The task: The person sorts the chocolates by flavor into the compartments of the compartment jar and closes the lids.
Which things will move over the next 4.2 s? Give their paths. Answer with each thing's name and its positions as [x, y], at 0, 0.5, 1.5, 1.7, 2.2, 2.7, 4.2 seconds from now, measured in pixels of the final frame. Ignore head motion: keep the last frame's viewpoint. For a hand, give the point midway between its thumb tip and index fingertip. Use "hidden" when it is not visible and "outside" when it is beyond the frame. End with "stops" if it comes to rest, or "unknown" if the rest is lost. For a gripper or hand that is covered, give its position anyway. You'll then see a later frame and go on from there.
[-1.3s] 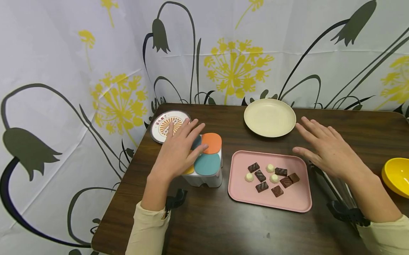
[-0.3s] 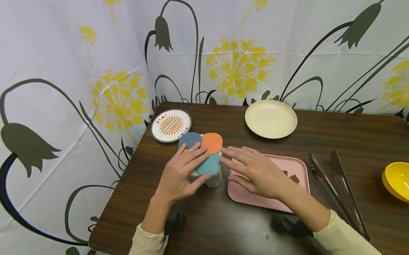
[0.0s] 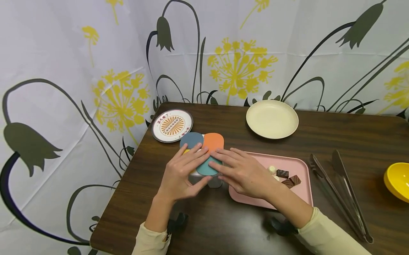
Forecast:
teal flip lid of compartment jar: [208, 165] [208, 165] [207, 162] [207, 160] [207, 154] [205, 151] [206, 151]
left hand: [202, 165] [202, 163] [203, 160] [205, 158] [200, 153] [198, 151] [198, 151]
right hand: [207, 170] [209, 168] [209, 162] [207, 159] [210, 152] [211, 151] [329, 174]

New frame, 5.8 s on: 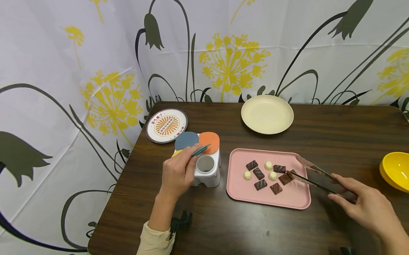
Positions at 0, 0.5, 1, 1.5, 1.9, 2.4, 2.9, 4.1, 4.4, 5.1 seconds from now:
metal tongs: [332, 185] [320, 184] [324, 185] [326, 183] [311, 176] [272, 169] [244, 167] [248, 170] [265, 167] [313, 182]
brown square chocolate: [292, 174] [292, 174] [290, 172] [290, 166] [271, 161] [234, 161] [206, 164] hidden hidden hidden
right hand: [319, 185] [311, 186] [310, 185] [313, 180] [297, 176] [263, 171] [235, 168] [237, 171] [256, 168] [303, 183]

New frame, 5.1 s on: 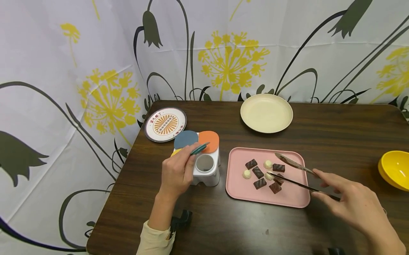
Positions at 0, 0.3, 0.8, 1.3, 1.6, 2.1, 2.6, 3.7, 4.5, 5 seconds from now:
metal tongs: [313, 181] [317, 187] [317, 189] [317, 189] [318, 189] [316, 178] [289, 167] [247, 167] [248, 166] [268, 165]
brown square chocolate: [279, 179] [279, 179] [279, 179] [280, 177] [280, 176] [276, 163] [247, 158] [206, 164] [208, 168] hidden
right hand: [303, 182] [306, 187] [304, 189] [303, 188] [304, 187] [305, 179] [281, 169] [239, 167] [240, 167] [257, 166]

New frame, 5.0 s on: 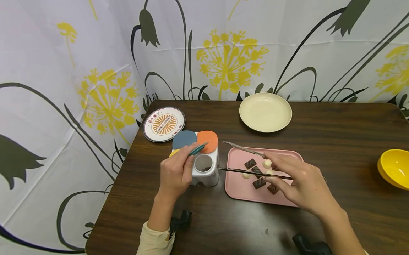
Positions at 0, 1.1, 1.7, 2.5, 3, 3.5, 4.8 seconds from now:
metal tongs: [267, 166] [313, 194] [313, 194] [312, 188] [293, 174] [266, 170] [244, 168]
brown square chocolate: [273, 188] [273, 188] [272, 186] [269, 178] [248, 164] [221, 167] [207, 169]
right hand: [256, 166] [299, 191] [299, 192] [300, 187] [286, 175] [259, 170] [235, 168]

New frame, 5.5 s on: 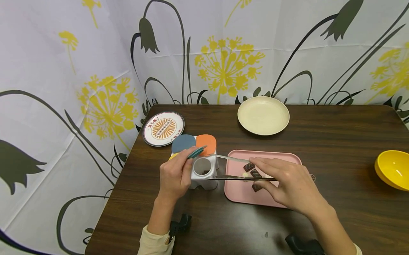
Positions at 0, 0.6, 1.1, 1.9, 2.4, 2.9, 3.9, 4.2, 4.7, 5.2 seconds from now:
metal tongs: [252, 171] [282, 175] [319, 177] [341, 181] [341, 183] [341, 186] [339, 187] [339, 190] stops
right hand: [244, 171] [273, 176] [307, 177] [334, 180] [331, 182] [330, 181] [331, 181] [332, 175] [274, 167] [222, 169]

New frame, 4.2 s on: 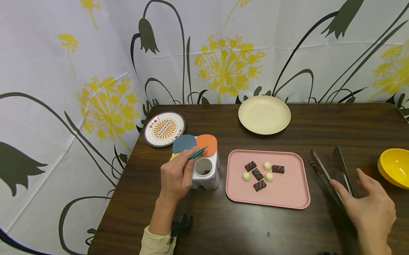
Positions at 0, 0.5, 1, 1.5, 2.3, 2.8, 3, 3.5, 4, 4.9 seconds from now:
teal flip lid of compartment jar: [197, 152] [197, 153] [197, 153] [198, 153] [198, 155] [199, 157] [199, 159] [202, 167] stops
left hand: [188, 154] [188, 154] [188, 153] [189, 153] [189, 154] [191, 157] [191, 158] [193, 161] stops
right hand: [334, 174] [275, 167] [223, 169] [201, 164] [199, 162] [200, 162] [199, 163] [198, 167] [198, 171] [197, 173]

